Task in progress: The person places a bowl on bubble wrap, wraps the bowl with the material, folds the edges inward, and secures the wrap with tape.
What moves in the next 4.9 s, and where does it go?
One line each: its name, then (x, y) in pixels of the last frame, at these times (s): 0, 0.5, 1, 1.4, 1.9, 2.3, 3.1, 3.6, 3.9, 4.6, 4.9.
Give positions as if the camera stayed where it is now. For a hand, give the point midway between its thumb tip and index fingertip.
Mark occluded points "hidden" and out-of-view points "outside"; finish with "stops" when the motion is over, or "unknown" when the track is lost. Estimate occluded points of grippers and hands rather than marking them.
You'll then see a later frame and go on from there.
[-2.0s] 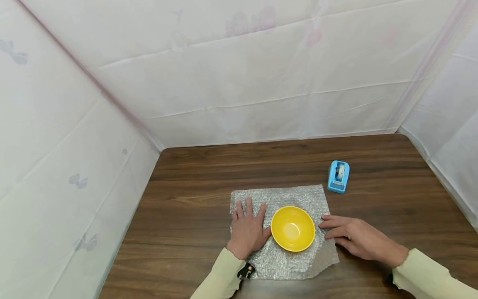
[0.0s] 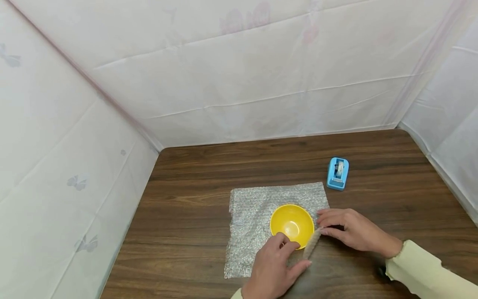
left hand: (299, 257) (295, 254) (294, 250) (292, 233) (288, 227) (284, 228) stops
right hand: (313, 231) (308, 229) (306, 228) (307, 228) (306, 227) (306, 226) (321, 191) (314, 188) (313, 190) (308, 188) (303, 196)

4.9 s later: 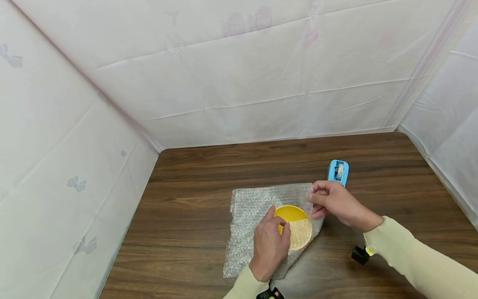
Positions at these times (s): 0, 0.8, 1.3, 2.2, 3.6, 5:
right hand: (303, 198) (295, 214) (286, 230) (285, 230) (295, 235) (289, 249)

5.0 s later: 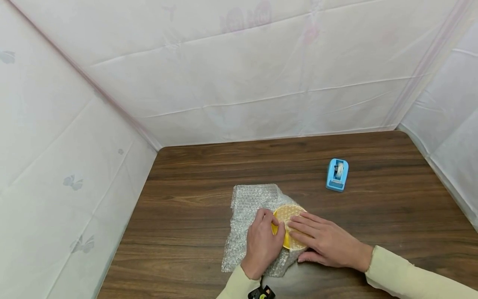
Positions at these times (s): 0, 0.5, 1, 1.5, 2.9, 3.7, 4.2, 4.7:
bubble wrap sheet: (266, 229) (267, 229) (267, 229) (267, 229) (274, 231) (279, 230) stops
left hand: (275, 226) (232, 198) (234, 192) (238, 187) (269, 201) (289, 227) (291, 231) (296, 236)

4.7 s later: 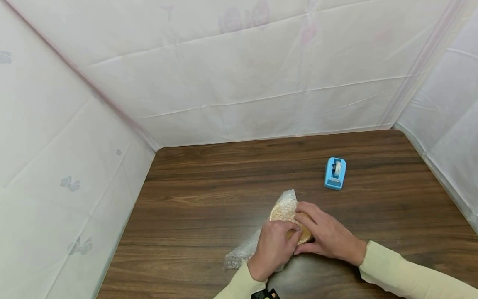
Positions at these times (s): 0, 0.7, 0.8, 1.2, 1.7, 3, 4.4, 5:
left hand: (295, 234) (297, 239) (297, 239) (296, 235) (300, 236) (299, 239) (253, 283) (246, 270)

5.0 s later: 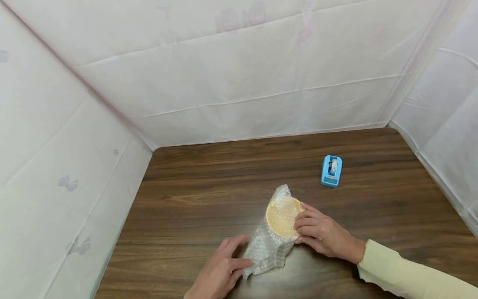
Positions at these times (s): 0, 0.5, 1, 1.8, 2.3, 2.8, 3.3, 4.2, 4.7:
bubble wrap sheet: (277, 230) (275, 227) (281, 221) (282, 219) (281, 220) (285, 216) stops
left hand: (244, 267) (252, 255) (270, 221) (275, 208) (270, 209) stops
right hand: (290, 243) (288, 242) (289, 243) (287, 244) (282, 242) (269, 257) (269, 246) (282, 238) (277, 242)

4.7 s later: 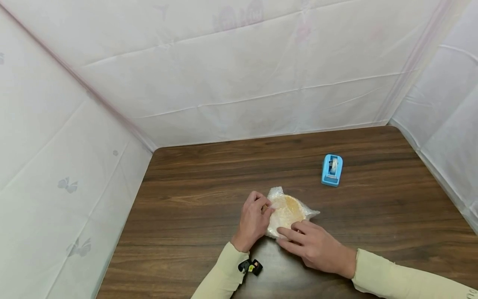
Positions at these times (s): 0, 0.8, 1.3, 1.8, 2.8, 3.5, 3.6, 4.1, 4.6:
left hand: (268, 208) (267, 205) (267, 222) (269, 231) stops
right hand: (277, 242) (283, 238) (285, 237) (283, 237) (309, 182) (333, 172) (333, 172) (329, 176) (330, 171)

